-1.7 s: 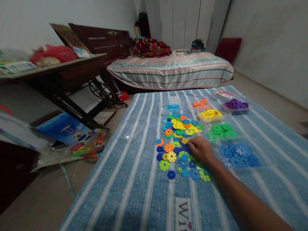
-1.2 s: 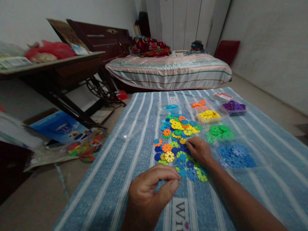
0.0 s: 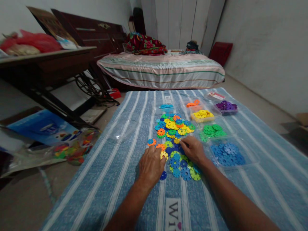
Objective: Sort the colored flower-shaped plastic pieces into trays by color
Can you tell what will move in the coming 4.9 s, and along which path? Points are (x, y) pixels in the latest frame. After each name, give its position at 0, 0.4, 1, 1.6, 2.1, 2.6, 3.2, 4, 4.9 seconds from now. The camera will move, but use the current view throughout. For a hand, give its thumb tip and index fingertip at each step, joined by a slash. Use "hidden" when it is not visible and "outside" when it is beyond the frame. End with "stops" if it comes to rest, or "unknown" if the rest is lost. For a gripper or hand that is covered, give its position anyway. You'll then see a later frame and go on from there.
large yellow flower piece: (164, 155) (163, 158) (157, 160) (170, 153) (176, 147) (198, 110) hidden hidden hidden
left hand: (163, 158)/(162, 155) (161, 158)/(160, 160) (158, 159)/(155, 161) (169, 152)/(168, 152) (173, 146)/(174, 146) (194, 110)/(192, 109) (156, 153)/(155, 155) (163, 154)/(159, 153) (164, 138)/(164, 139)

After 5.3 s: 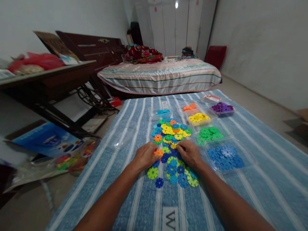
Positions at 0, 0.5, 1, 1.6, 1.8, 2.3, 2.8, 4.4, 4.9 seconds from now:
orange flower piece: (158, 153) (159, 154) (188, 102) hidden hidden hidden hidden hidden hidden
left hand: (158, 157)/(157, 156) (159, 153)/(157, 154) (178, 106)/(176, 108) (151, 148)/(152, 148) (147, 152)/(145, 148) (151, 152)/(152, 147) (152, 151)/(150, 149) unknown

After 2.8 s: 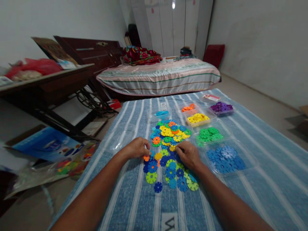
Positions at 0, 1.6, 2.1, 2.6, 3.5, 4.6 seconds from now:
blue flower piece: (153, 167) (153, 167) (153, 167) (153, 167) (156, 164) (205, 152)

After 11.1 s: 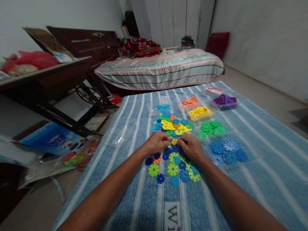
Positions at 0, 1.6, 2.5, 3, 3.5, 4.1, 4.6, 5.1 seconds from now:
large light blue flower piece: (195, 169) (195, 169) (195, 169) (195, 168) (195, 167) (173, 144) hidden hidden
left hand: (169, 144)/(169, 145) (181, 151)/(180, 150) (200, 141)/(201, 140) (198, 170)/(193, 165) (194, 165)/(192, 167) (171, 142)/(168, 143) (158, 117)/(156, 117) (184, 177)/(183, 172)
right hand: (180, 140)/(178, 143) (184, 132)/(183, 140) unknown

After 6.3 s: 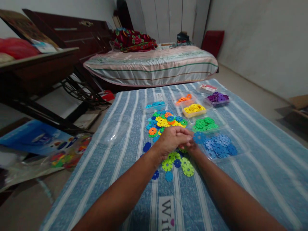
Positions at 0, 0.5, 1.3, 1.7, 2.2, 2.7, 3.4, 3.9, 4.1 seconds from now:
small light blue flower piece: (169, 176) (169, 176) (169, 177) (168, 179) (150, 98) hidden hidden hidden hidden
left hand: (191, 140)/(189, 137) (165, 169)/(162, 172) (167, 182)/(167, 179) (167, 183)/(167, 180) (147, 103)/(144, 103) (154, 138)/(155, 140) (153, 144)/(158, 140) (151, 144)/(154, 142) (152, 145)/(152, 143)

